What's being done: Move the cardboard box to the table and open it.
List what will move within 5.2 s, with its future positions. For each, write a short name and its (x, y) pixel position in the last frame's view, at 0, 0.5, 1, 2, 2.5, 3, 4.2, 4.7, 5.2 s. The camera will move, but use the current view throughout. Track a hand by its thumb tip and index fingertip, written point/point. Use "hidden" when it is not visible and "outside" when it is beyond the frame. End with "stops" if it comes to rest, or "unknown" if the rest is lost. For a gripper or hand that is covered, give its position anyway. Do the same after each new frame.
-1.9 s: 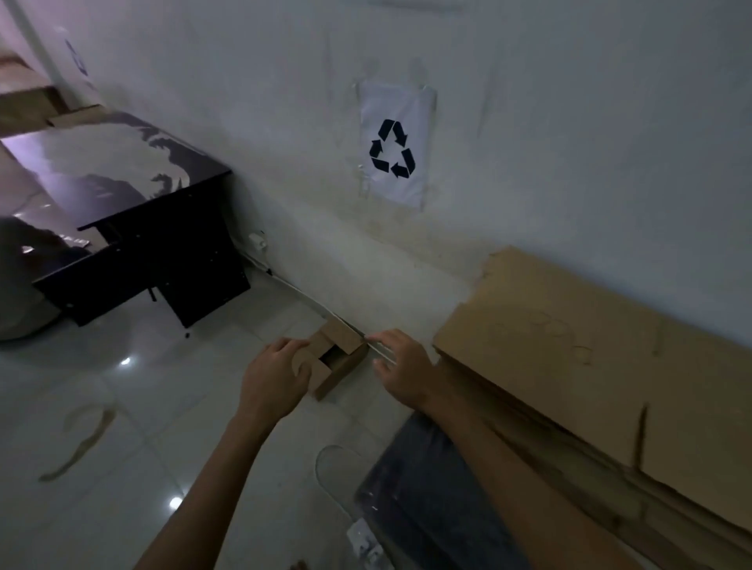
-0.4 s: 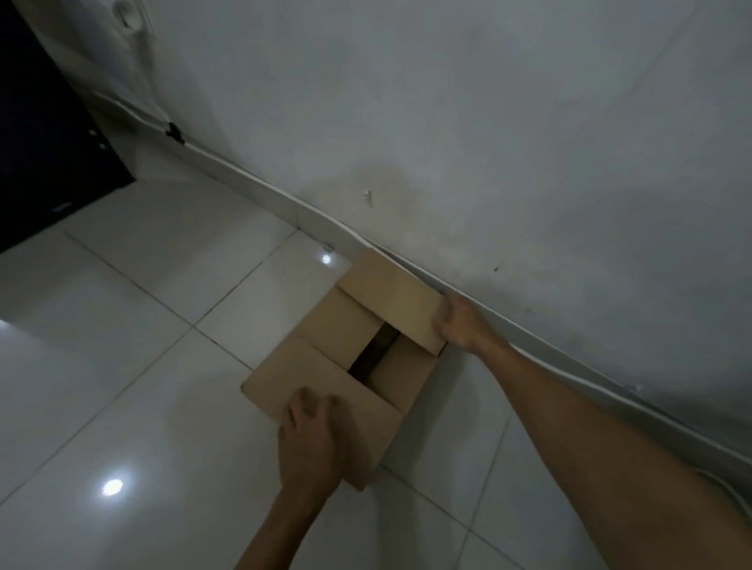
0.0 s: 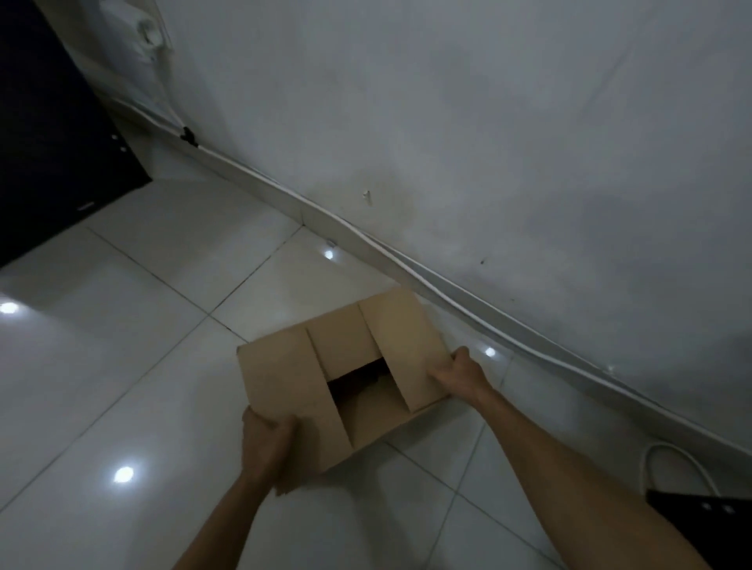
brown cardboard box marked PICO: (347, 385) (429, 26) hidden hidden hidden hidden hidden hidden hidden
right hand: (425, 364)/(450, 361) outside unknown

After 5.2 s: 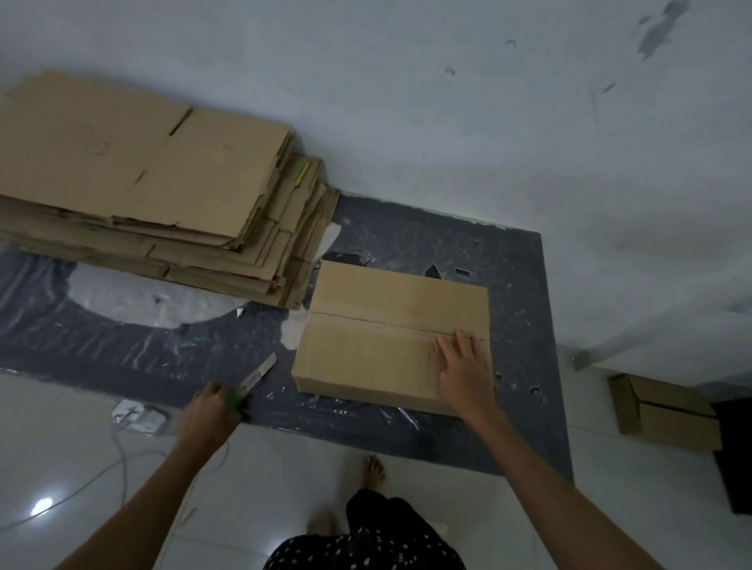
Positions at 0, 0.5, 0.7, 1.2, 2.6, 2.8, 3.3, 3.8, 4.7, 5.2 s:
green utility knife: (243, 389) (330, 332) (341, 300) hidden (519, 347) (511, 344) (486, 358) (486, 360) (511, 344) (492, 318)
left hand: (238, 407)/(229, 396) (336, 344)/(335, 330) (317, 319)/(317, 310) (317, 318)/(307, 308) (321, 321)/(311, 299) (373, 325)/(377, 286) (440, 341)/(455, 278) (446, 345)/(461, 281) (457, 343)/(465, 292) (453, 359)/(453, 342)
right hand: (449, 366)/(443, 335) (320, 322)/(320, 330) (340, 302)/(335, 298) (356, 318)/(321, 301) (497, 363)/(462, 326) (500, 348)/(468, 320) (496, 362)/(487, 355) (487, 363)/(482, 357) (520, 344)/(514, 334) (472, 329)/(498, 314)

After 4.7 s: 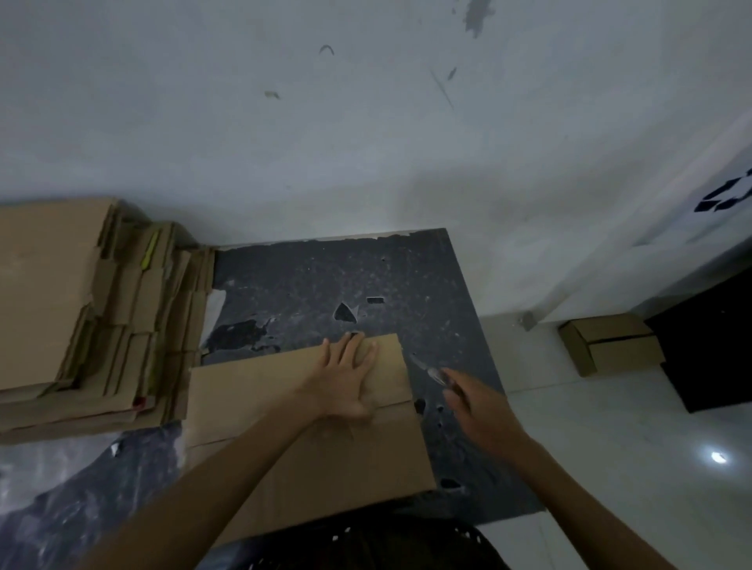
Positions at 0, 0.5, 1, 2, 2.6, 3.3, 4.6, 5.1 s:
green utility knife: (439, 378) (415, 352) (419, 357) (438, 391) (445, 416) (456, 438) (154, 473) (136, 459)
left hand: (378, 406)/(375, 338) (381, 422)/(375, 403) (397, 416)/(376, 407) (393, 412)/(379, 414) (399, 425)/(386, 430) (403, 429)/(389, 413) (170, 472)/(181, 452) (167, 458)/(187, 423)
right hand: (444, 385)/(438, 370) (392, 378)/(418, 349) (411, 365)/(416, 367) (427, 390)/(441, 392) (432, 412)/(459, 424) (455, 427)/(484, 461) (240, 437)/(216, 355) (233, 440)/(214, 362)

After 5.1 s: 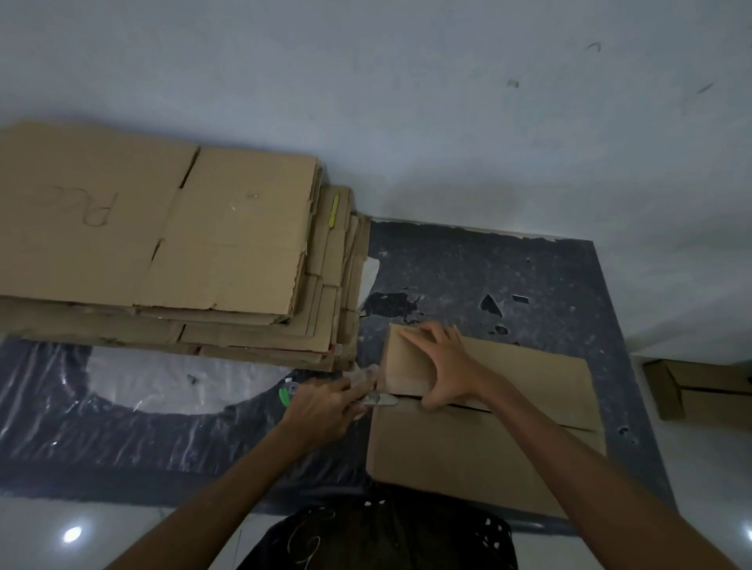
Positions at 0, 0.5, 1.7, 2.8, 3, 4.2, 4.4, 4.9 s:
brown cardboard box marked PICO: (484, 417) (484, 417) (491, 419) (496, 418) (500, 422) (535, 423) (537, 407) (517, 414)
green utility knife: (335, 397) (333, 394) (355, 389) (339, 414) (327, 422) (306, 456) stops
left hand: (364, 403)/(374, 377) (359, 407)/(368, 384) (368, 385)/(359, 389) (350, 411)/(348, 422) (325, 426)/(321, 421) (435, 299)/(440, 310) (452, 297)/(404, 301) (462, 299)/(404, 292)
right hand: (422, 402)/(401, 327) (394, 408)/(379, 333) (423, 390)/(420, 366) (389, 426)/(397, 403) (417, 402)/(416, 400) (596, 395)/(649, 344) (593, 345)/(672, 314) (568, 513)/(610, 411)

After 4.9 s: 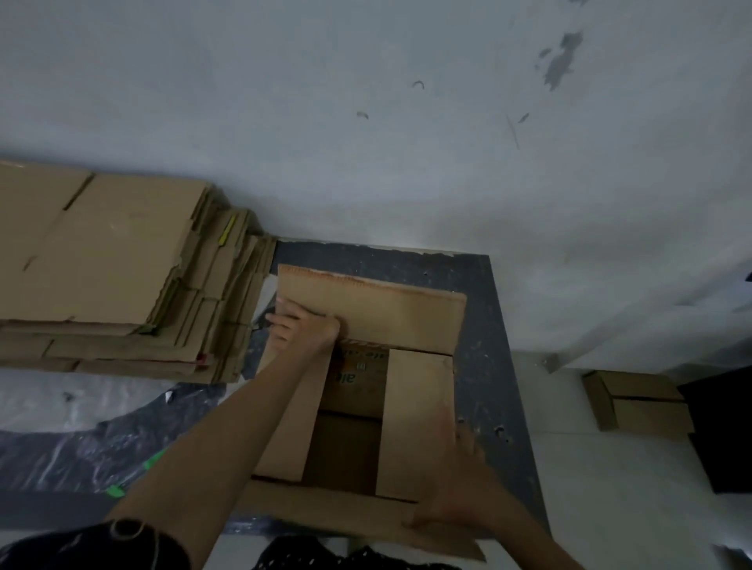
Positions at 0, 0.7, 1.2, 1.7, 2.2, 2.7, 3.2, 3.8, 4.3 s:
brown cardboard box marked PICO: (358, 411) (347, 407) (404, 338) (403, 340) (401, 333) (394, 321) (389, 324) (371, 326) (390, 322)
left hand: (331, 308)/(276, 302) (297, 352)/(269, 308) (346, 394)/(308, 334) (317, 392)/(307, 316) (326, 278)/(335, 260) (318, 368)/(310, 367) (320, 395)/(330, 390) (327, 315)/(285, 286) (261, 305)/(284, 272)
right hand: (387, 504)/(456, 407) (380, 406)/(445, 365) (496, 362)/(497, 329) (535, 338)/(552, 314) (292, 352)/(338, 316) (424, 379)/(387, 331) (317, 365)/(373, 311) (365, 405)/(377, 321) (446, 382)/(430, 320)

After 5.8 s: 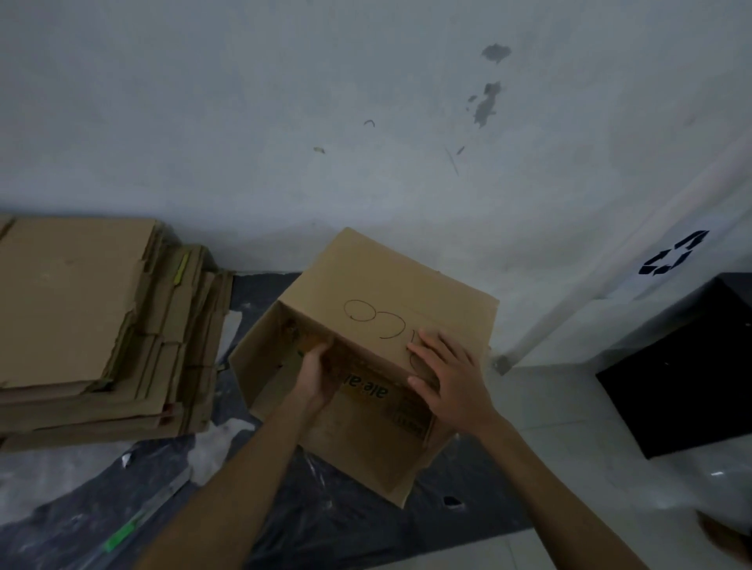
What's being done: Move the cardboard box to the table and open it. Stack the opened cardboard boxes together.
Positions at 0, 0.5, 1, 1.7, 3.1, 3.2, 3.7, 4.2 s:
brown cardboard box marked PICO: (376, 358) (344, 358) (317, 373) (333, 385) outside outside outside outside
left hand: (338, 339)/(347, 339) (261, 360)/(238, 359) (194, 373)/(170, 390) (276, 427)/(258, 423) outside outside outside outside
right hand: (409, 374)/(408, 340) (416, 352)/(428, 327) (353, 378)/(378, 342) (401, 413)/(458, 407) (64, 271)/(135, 251) (75, 281)/(141, 263) (79, 270)/(115, 252) (82, 284)/(132, 278)

